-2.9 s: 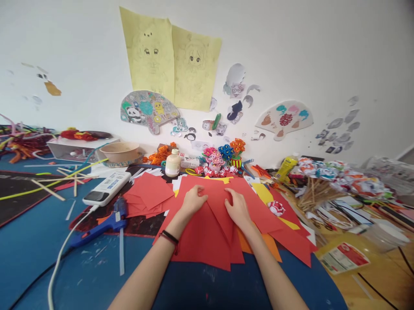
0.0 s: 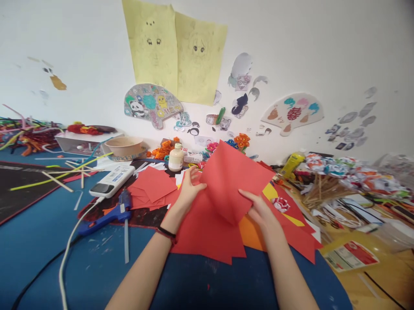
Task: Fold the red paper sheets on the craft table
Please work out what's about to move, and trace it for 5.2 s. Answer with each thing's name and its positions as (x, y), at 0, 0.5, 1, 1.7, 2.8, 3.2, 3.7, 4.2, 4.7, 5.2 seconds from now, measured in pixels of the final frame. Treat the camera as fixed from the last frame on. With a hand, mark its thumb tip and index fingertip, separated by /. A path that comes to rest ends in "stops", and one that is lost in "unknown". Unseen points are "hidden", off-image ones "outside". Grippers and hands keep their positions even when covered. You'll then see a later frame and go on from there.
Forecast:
red paper sheet with diagonal crease: (233, 180) (216, 201) (218, 201) (224, 182) (231, 185) (235, 188) (227, 205) (207, 219) (207, 226) (209, 225)
left hand: (208, 183)/(200, 167) (203, 186)/(204, 185) (205, 191)/(205, 182) (206, 182)/(207, 173) (209, 204)/(221, 178) (204, 209)/(231, 187) (221, 195)/(213, 170) (214, 191)/(207, 183) (217, 197)/(210, 185) (217, 194)/(207, 182)
right hand: (240, 189)/(236, 185) (232, 201)/(228, 190) (235, 192)/(235, 187) (239, 184)/(236, 180) (229, 190)/(233, 181) (255, 180)/(235, 177) (230, 188)/(225, 185) (220, 195)/(224, 204) (228, 191)/(232, 206) (230, 194)/(232, 207)

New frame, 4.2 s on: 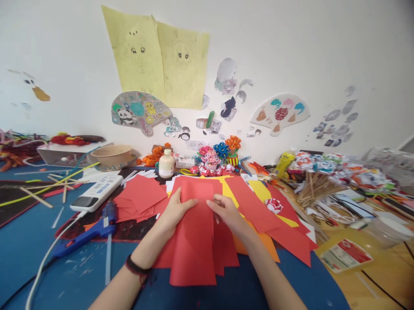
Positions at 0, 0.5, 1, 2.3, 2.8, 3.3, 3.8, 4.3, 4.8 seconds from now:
red paper sheet with diagonal crease: (195, 227) (195, 236) (196, 234) (197, 230) (197, 230) (196, 229) (197, 229) (196, 228) (192, 225)
left hand: (201, 197)/(196, 189) (204, 203)/(199, 190) (203, 200)/(195, 188) (199, 200)/(193, 194) (200, 201)/(195, 195) (200, 201)/(195, 196) (200, 202)/(195, 197) (198, 198)/(195, 195) (190, 187)/(187, 195)
right hand: (207, 201)/(213, 210) (216, 197)/(222, 212) (217, 199)/(221, 213) (218, 198)/(219, 208) (219, 199)/(220, 211) (219, 199)/(220, 211) (219, 198)/(221, 213) (216, 196)/(219, 209) (216, 201)/(225, 216)

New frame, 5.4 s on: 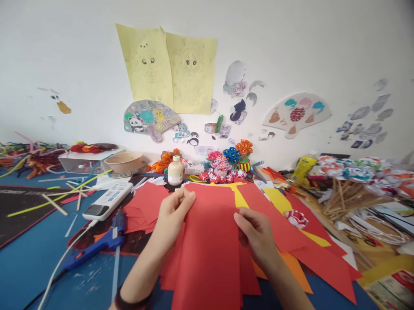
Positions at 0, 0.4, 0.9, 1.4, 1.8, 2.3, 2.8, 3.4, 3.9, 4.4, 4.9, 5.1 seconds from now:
red paper sheet with diagonal crease: (210, 245) (212, 251) (217, 259) (218, 257) (210, 256) (210, 248) stops
left hand: (195, 193)/(188, 208) (196, 195)/(187, 211) (206, 204)/(198, 215) (196, 200)/(187, 219) (220, 245)/(228, 227) (222, 271)/(231, 248) (222, 271)/(231, 247) (226, 276)/(230, 243) (231, 284)/(229, 242) stops
right hand: (233, 213)/(244, 235) (232, 209)/(245, 227) (234, 210)/(246, 232) (232, 209)/(245, 228) (223, 208)/(233, 218) (222, 210)/(227, 220) (222, 210)/(226, 220) (222, 211)/(226, 219) (221, 211)/(226, 218) (221, 211)/(226, 218) (219, 211)/(219, 213) (216, 216)/(215, 218)

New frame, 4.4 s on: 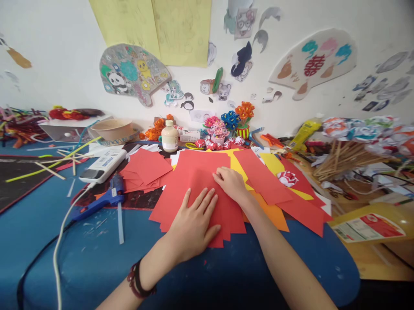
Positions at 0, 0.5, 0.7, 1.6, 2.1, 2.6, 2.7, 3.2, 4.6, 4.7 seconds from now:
red paper sheet with diagonal crease: (204, 202) (204, 203) (203, 202) (203, 203) (202, 203) (202, 203) (202, 204) (201, 204) (203, 193) (204, 193)
left hand: (221, 225)/(220, 197) (221, 226)/(221, 197) (221, 226)/(220, 196) (198, 184)/(196, 171) (196, 190)/(195, 175) (192, 212)/(193, 192) (191, 223)/(192, 199) (182, 277)/(190, 243) (207, 170)/(206, 172) (209, 169)/(208, 173)
right hand: (216, 174)/(220, 180) (214, 174)/(213, 175) (210, 178)/(209, 180) (207, 184)/(206, 173) (207, 184)/(206, 173) (207, 183)/(206, 173) (207, 183)/(205, 173) (207, 184)/(206, 173) (215, 161)/(216, 163) (217, 162)/(217, 166)

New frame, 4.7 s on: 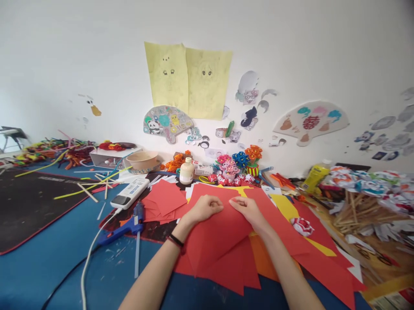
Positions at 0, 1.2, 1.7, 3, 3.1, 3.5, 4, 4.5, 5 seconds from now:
red paper sheet with diagonal crease: (217, 231) (233, 222) (243, 211) (229, 241) (231, 246) (229, 247) (213, 224) (214, 209) (221, 196)
left hand: (223, 207)/(222, 210) (213, 210)/(210, 215) (196, 194)/(197, 200) (215, 210)/(214, 216) (216, 212)/(215, 218) (213, 209)/(213, 214) (197, 195)/(197, 200) (193, 188)/(195, 191) (200, 185)/(201, 187)
right hand: (230, 200)/(230, 203) (251, 198)/(249, 200) (260, 194)/(259, 194) (225, 214)/(225, 220) (224, 217)/(225, 222) (228, 220)/(228, 223) (238, 219)/(238, 222) (246, 202)/(242, 203) (240, 201)/(236, 210)

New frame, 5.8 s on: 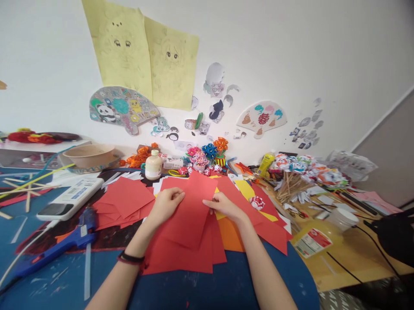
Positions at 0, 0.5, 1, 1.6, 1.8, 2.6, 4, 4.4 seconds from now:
red paper sheet with diagonal crease: (191, 210) (191, 206) (189, 213) (188, 225) (188, 226) (192, 237) (182, 203) (193, 216)
left hand: (185, 193)/(182, 200) (181, 190)/(180, 195) (183, 192)/(182, 194) (190, 204)/(189, 211) (191, 204)/(189, 211) (192, 210)/(191, 215) (171, 187)/(172, 191) (192, 197)/(191, 203)
right hand: (203, 201)/(207, 209) (205, 198)/(208, 205) (211, 189)/(211, 193) (207, 195)/(204, 200) (202, 205)/(202, 205) (201, 215)/(201, 217) (211, 194)/(207, 194) (208, 192)/(208, 186)

